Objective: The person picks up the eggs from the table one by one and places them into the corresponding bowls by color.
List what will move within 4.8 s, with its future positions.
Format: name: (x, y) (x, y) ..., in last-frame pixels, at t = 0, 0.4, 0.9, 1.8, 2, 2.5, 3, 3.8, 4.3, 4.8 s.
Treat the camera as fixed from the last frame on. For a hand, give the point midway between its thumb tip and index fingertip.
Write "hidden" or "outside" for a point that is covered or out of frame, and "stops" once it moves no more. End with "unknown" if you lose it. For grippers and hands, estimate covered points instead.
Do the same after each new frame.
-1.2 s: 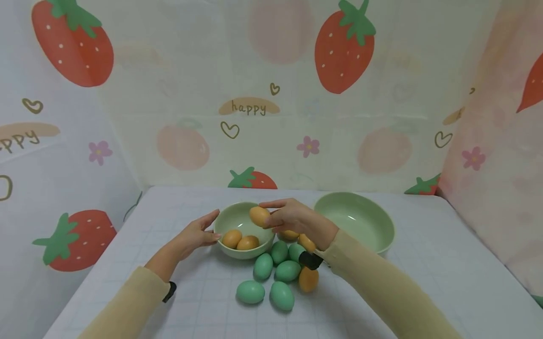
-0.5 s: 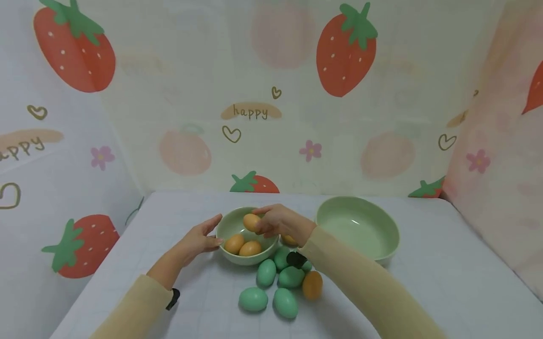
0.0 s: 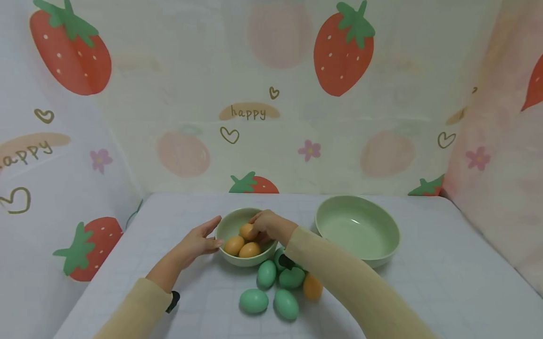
orange egg: (313, 287) (313, 287) (313, 287) (313, 287) (313, 287) (313, 287) (313, 284) (313, 287) (317, 281) (314, 267)
right hand: (247, 227) (248, 227) (258, 219) (295, 225) (300, 232) (306, 254) (305, 270) (301, 277) (306, 271) (305, 258)

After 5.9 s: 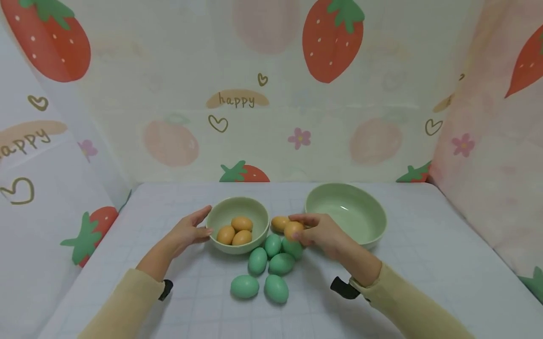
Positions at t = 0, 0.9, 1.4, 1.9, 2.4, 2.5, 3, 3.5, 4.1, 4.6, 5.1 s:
orange egg: (294, 231) (273, 222) (260, 223) (249, 224) (237, 230) (236, 231) (232, 237) stops
right hand: (287, 223) (266, 215) (254, 216) (243, 218) (232, 223) (230, 224) (226, 231) (228, 234) (231, 224) (257, 207) (274, 211)

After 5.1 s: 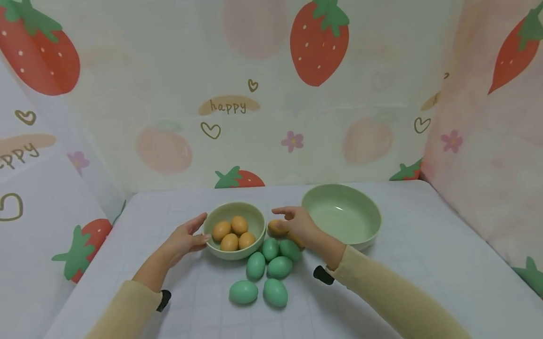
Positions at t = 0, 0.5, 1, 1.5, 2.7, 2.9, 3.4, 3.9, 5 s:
orange egg: (277, 228) (277, 226) (275, 227) (276, 221) (258, 215) (253, 215) (249, 214) (242, 219) (238, 233)
right hand: (270, 214) (271, 221) (270, 219) (270, 215) (255, 207) (251, 208) (246, 207) (241, 211) (235, 224)

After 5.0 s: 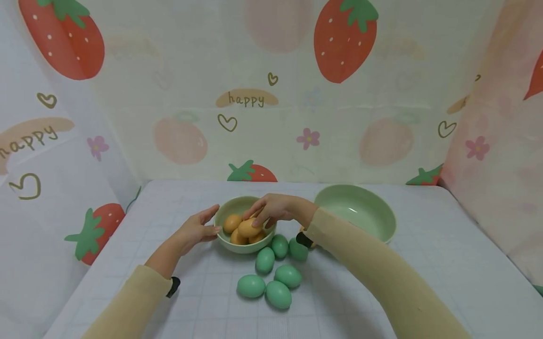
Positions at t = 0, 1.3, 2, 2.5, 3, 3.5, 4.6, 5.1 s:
right hand: (247, 219) (242, 227) (250, 214) (274, 206) (291, 216) (294, 225) stops

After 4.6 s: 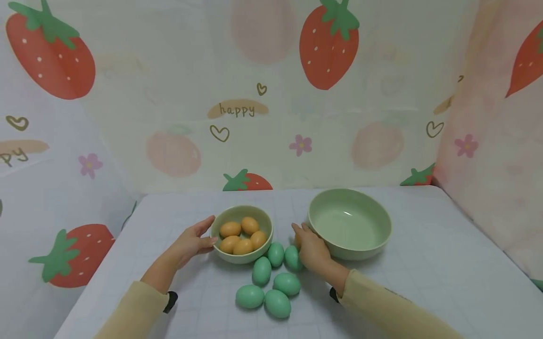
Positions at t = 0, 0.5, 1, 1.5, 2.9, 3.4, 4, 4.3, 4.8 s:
orange egg: (300, 240) (297, 236) (294, 222) (286, 218) (259, 216) (250, 220) (244, 223) (243, 226) (241, 228)
right hand: (294, 231) (293, 229) (285, 216) (281, 210) (256, 208) (248, 212) (240, 216) (239, 219) (246, 215)

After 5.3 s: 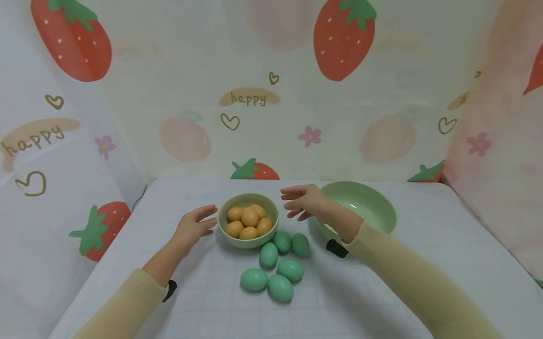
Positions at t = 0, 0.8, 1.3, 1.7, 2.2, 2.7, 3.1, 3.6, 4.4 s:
green egg: (254, 280) (254, 280) (254, 280) (254, 280) (254, 280) (254, 283) (250, 279) (255, 260) (286, 233)
left hand: (217, 210) (230, 235) (240, 254) (246, 263) (253, 270) (253, 272) (251, 267) (253, 249) (280, 226)
right hand: (279, 196) (344, 190) (372, 195) (379, 201) stops

